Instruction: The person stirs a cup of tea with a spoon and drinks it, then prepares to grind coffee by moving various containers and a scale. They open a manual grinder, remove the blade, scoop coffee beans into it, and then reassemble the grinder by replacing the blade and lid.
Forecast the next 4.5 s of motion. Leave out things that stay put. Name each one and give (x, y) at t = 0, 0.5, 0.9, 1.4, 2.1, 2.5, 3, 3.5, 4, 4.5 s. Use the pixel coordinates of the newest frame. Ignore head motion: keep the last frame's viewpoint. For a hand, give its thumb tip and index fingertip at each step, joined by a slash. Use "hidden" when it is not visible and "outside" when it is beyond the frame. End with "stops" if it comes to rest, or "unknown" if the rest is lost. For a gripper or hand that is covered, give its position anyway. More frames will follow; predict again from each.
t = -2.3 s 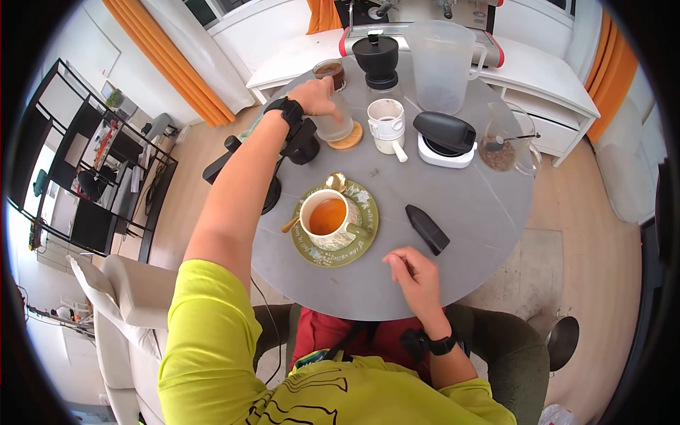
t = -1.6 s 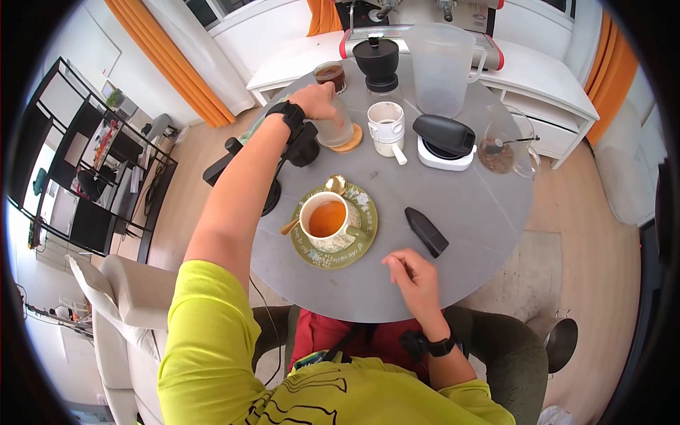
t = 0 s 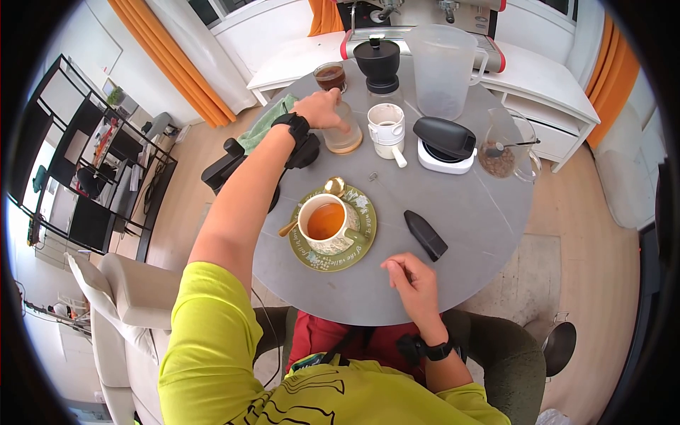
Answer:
white cylindrical dripper cup: (386, 122) (386, 122) (388, 122) (331, 84) (332, 102) stops
left hand: (346, 131)/(333, 102) (385, 142)/(397, 83) (388, 136)/(397, 86) (336, 96)/(331, 46) (340, 111)/(332, 69) (339, 110)/(332, 71) (337, 109)/(330, 72) (314, 104)/(305, 73) (255, 284)/(246, 301) (275, 304)/(260, 317)

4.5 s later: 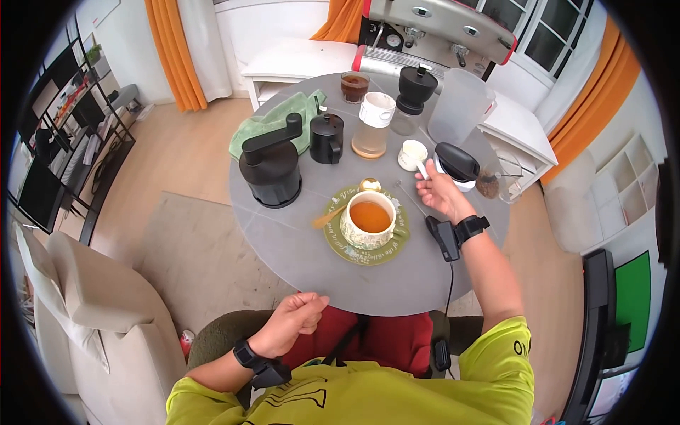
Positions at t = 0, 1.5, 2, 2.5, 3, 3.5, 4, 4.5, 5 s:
small white milk pitcher with handle: (412, 155) (396, 65) (400, 48) (385, 77) (384, 78) (428, 113) (415, 157) (411, 157) (409, 158)
right hand: (425, 161)/(416, 178) (403, 80)/(418, 87) (406, 67)/(422, 71) (391, 95)/(407, 95) (391, 98)/(407, 99) (441, 118)/(429, 131) (426, 160)/(417, 173) (421, 159)/(415, 181) (389, 117)/(382, 79)

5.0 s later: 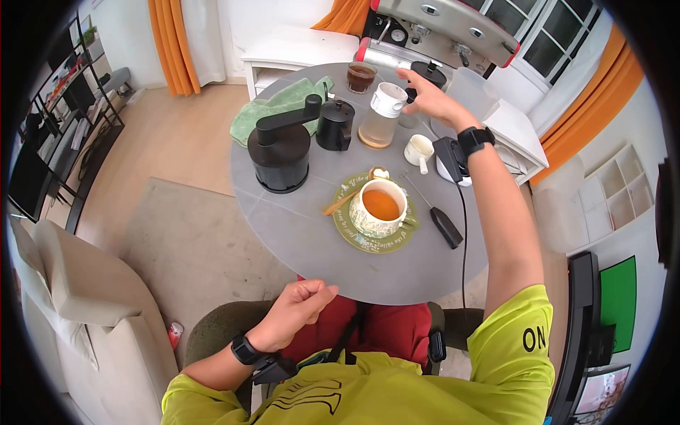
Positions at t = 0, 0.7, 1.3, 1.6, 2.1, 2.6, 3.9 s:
white cylindrical dripper cup: (389, 100) (386, 100) (391, 93) (390, 93) (390, 94) (431, 120) (432, 131)
right hand: (403, 108)/(398, 71) (385, 107)/(389, 73) (386, 95)/(402, 63) (383, 96)/(400, 65) (386, 97)/(403, 65) (428, 122)/(443, 90) (372, 127)/(388, 90)

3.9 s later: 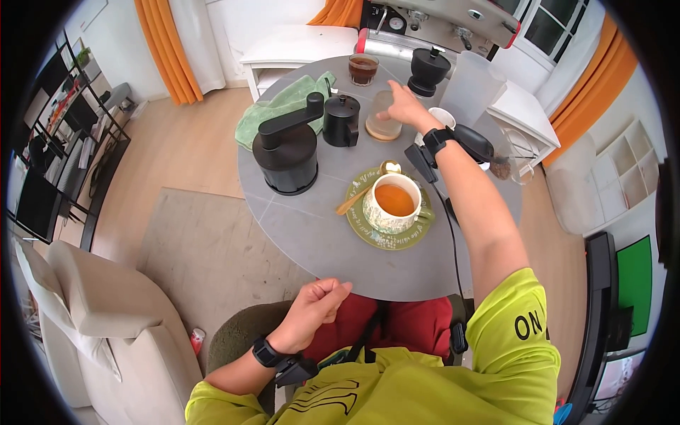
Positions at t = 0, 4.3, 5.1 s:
right hand: (379, 119)/(391, 80) (385, 106)/(399, 69) (384, 111)/(400, 74)

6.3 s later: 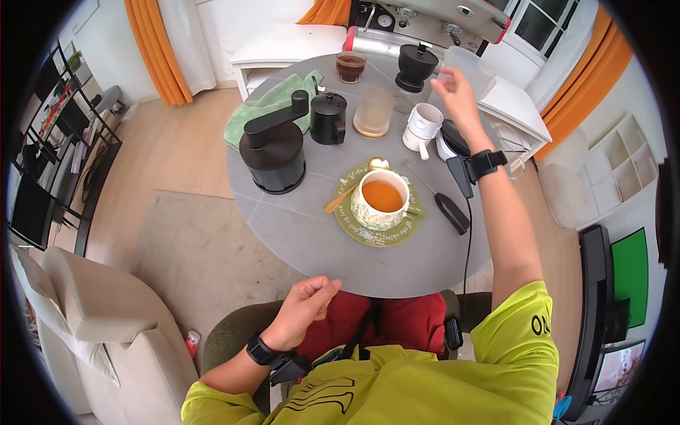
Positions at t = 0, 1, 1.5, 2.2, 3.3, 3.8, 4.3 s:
white cylindrical dripper cup: (425, 121) (425, 91) (378, 86) stops
right hand: (428, 83)/(441, 71) (418, 90)/(440, 70) (370, 86)/(392, 58) (369, 91)/(392, 65) (431, 143)/(435, 150) (422, 145)/(412, 155) (426, 136)/(417, 141)

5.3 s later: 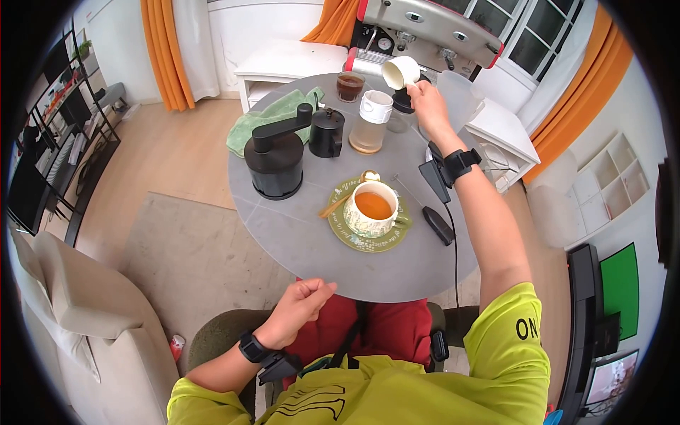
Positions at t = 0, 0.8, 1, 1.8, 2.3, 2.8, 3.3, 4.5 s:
small white milk pitcher with handle: (401, 72) (392, 70) (390, 75) (392, 79) (415, 141) (406, 158) (407, 158) (390, 202)
right hand: (408, 86)/(410, 95) (402, 86)/(410, 91) (400, 90)/(408, 94) (404, 92)/(410, 96) (426, 146)/(417, 157) (415, 162)/(407, 173) (421, 165)/(416, 176) (495, 406)/(523, 412)

